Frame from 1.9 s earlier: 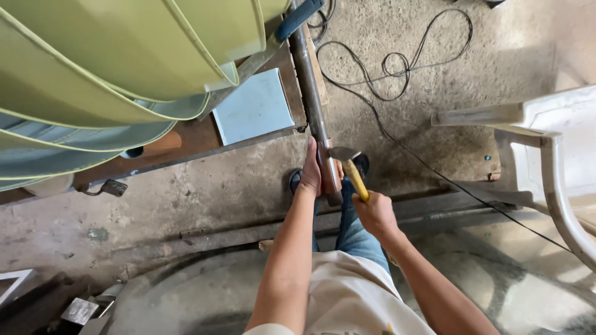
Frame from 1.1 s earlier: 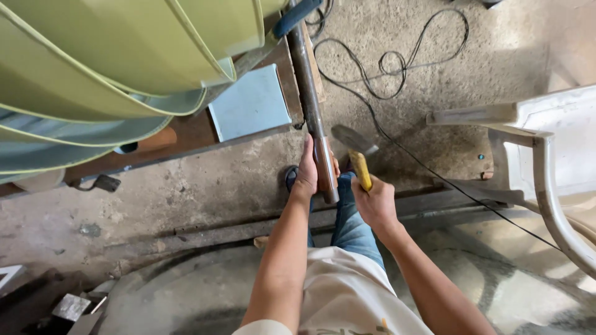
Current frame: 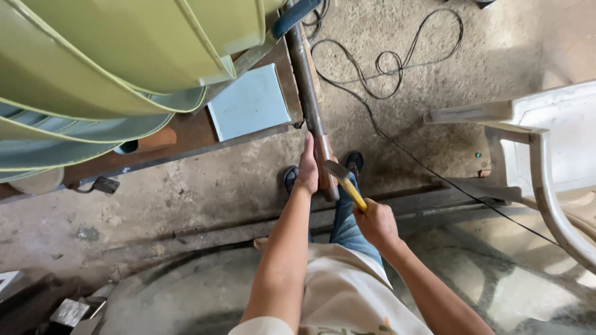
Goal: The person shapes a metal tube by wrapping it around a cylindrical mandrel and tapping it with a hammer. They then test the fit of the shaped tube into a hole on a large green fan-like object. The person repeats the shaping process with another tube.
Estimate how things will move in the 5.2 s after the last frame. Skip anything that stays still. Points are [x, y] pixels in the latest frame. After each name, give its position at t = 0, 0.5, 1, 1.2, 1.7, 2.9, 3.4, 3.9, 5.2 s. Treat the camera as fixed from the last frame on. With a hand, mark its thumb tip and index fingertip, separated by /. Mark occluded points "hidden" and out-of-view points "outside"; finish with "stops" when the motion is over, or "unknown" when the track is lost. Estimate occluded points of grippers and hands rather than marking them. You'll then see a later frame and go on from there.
yellow-handled hammer: [359, 200] [361, 215] [320, 126] [282, 94] [277, 86] stops
flat metal bar with blue handle: [258, 53] [258, 53] [258, 53] [258, 53] outside [339, 208] [347, 200] [368, 194] [349, 188]
left hand: [306, 130]/[329, 140] [305, 128]/[330, 144] [308, 131]/[330, 144] [319, 134]/[327, 146] [324, 134]/[328, 143] [300, 131]/[328, 140] [298, 134]/[325, 140] stops
right hand: [355, 203]/[362, 209] [358, 217]/[363, 221] [313, 133]/[325, 124] [280, 96]/[284, 91] [301, 13]/outside [341, 239]/[353, 250] [342, 230]/[353, 243] [347, 227]/[351, 237] [343, 221]/[350, 232]

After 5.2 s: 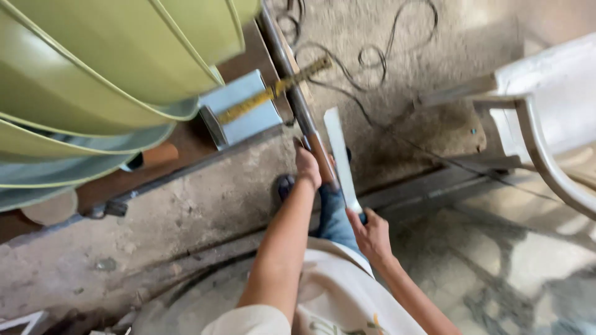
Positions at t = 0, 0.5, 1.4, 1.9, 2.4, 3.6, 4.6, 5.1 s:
flat metal bar with blue handle: [346, 179] [340, 190] [335, 190] [345, 185] [335, 185] [352, 176] [351, 175] [339, 186]
left hand: [292, 142]/[315, 142] [300, 145]/[325, 146] [297, 138]/[327, 149] [291, 148]/[317, 150] [297, 138]/[327, 147] [295, 140]/[320, 147] [297, 139]/[319, 143] [299, 138]/[316, 140]

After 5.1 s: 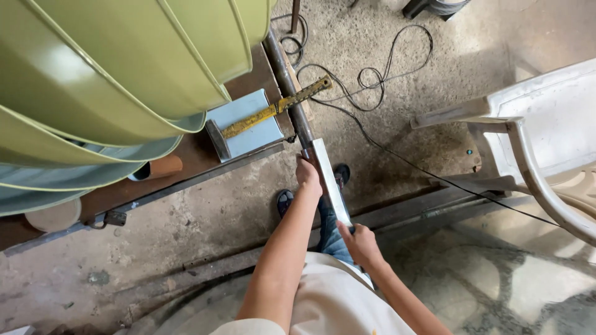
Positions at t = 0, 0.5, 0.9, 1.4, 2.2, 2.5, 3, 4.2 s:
flat metal bar with blue handle: [336, 198] [352, 191] [336, 194] [353, 187] [352, 186] [340, 199] [363, 185] [371, 165]
brown sheet-metal tube: [317, 169] [319, 172] [316, 167] [320, 170] [319, 171] [318, 172] [334, 217] [110, 180]
left hand: [298, 150]/[315, 153] [308, 151]/[321, 157] [297, 155]/[319, 157] [307, 150]/[322, 158] [294, 153]/[320, 157] [293, 154]/[318, 153] [341, 204]/[337, 204] [133, 171]/[104, 172]
right hand: [338, 220]/[351, 228] [344, 223]/[353, 234] [342, 220]/[356, 234] [349, 224]/[356, 237] [348, 219]/[359, 235] [344, 226]/[360, 229] [368, 208]/[378, 223] [382, 197]/[400, 203]

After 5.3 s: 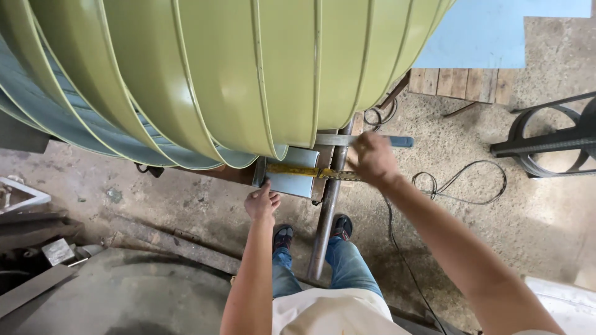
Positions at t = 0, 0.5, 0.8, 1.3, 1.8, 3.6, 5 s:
yellow-handled hammer: [315, 172] [310, 166] [312, 159] [310, 154] [311, 157] hidden [298, 152]
flat metal bar with blue handle: [352, 140] [352, 148] [363, 154] [381, 165] [377, 165] [398, 179] [313, 166]
blue and brown metal sheet: [289, 171] [289, 171] [290, 167] [294, 167] [238, 224] hidden [290, 232]
left hand: [270, 181]/[265, 190] [265, 180]/[252, 175] [266, 173]/[254, 173] [269, 180]/[263, 189] [204, 234]/[207, 236] [320, 164]/[318, 164] [259, 217]/[267, 227]
right hand: [343, 160]/[350, 143] [325, 173]/[335, 149] [322, 164]/[333, 143] [321, 157]/[339, 156] [319, 158]/[330, 153] [412, 186]/[418, 186] [346, 255]/[352, 237]

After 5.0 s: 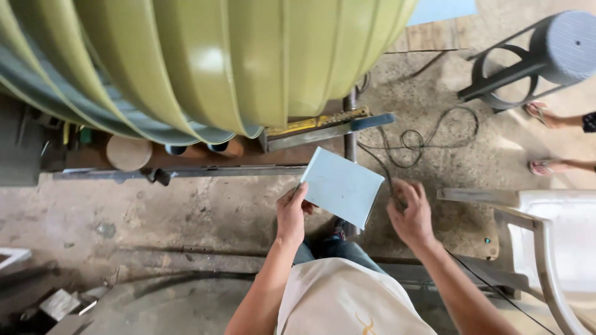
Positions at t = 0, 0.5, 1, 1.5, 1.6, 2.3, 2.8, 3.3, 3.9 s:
blue and brown metal sheet: [342, 187] [381, 185] [422, 202] [386, 213] [381, 207] [373, 202] [344, 210] [369, 201] [357, 201]
left hand: [304, 185]/[312, 193] [357, 194]/[357, 204] [387, 220]/[406, 215] [346, 196]/[346, 182] [336, 191]/[331, 188] [338, 190]/[337, 193] [335, 198]/[333, 200] [336, 182]/[340, 197] [336, 179]/[337, 190]
right hand: [392, 199]/[393, 181] [423, 194]/[403, 190] [440, 191]/[425, 182] [410, 206]/[404, 199] [403, 202]/[399, 197] [399, 186]/[402, 196] [350, 185]/[347, 205] [381, 185]/[392, 198] [369, 179]/[362, 195]

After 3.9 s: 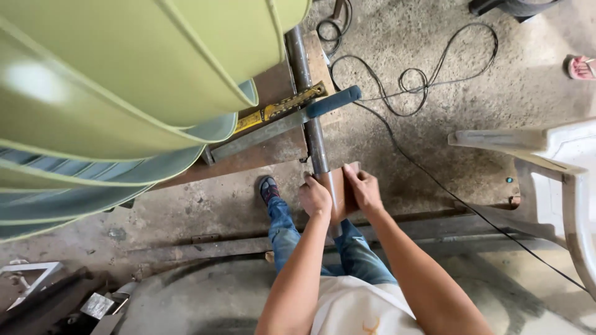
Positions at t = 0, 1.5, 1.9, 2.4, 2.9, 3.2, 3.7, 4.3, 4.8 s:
left hand: [308, 174]/[315, 181] [306, 168]/[319, 179] [308, 167]/[321, 180] [306, 167]/[319, 179] [306, 167]/[323, 180] [306, 168]/[322, 182] [305, 169]/[320, 184] [311, 175]/[322, 182] [313, 174]/[327, 181]
right hand: [348, 167]/[345, 182] [344, 165]/[336, 186] [359, 161]/[351, 180] [349, 156]/[322, 176] [348, 162]/[330, 178] [342, 162]/[323, 177] [340, 164]/[332, 178] [348, 165]/[338, 182] [346, 165]/[342, 176]

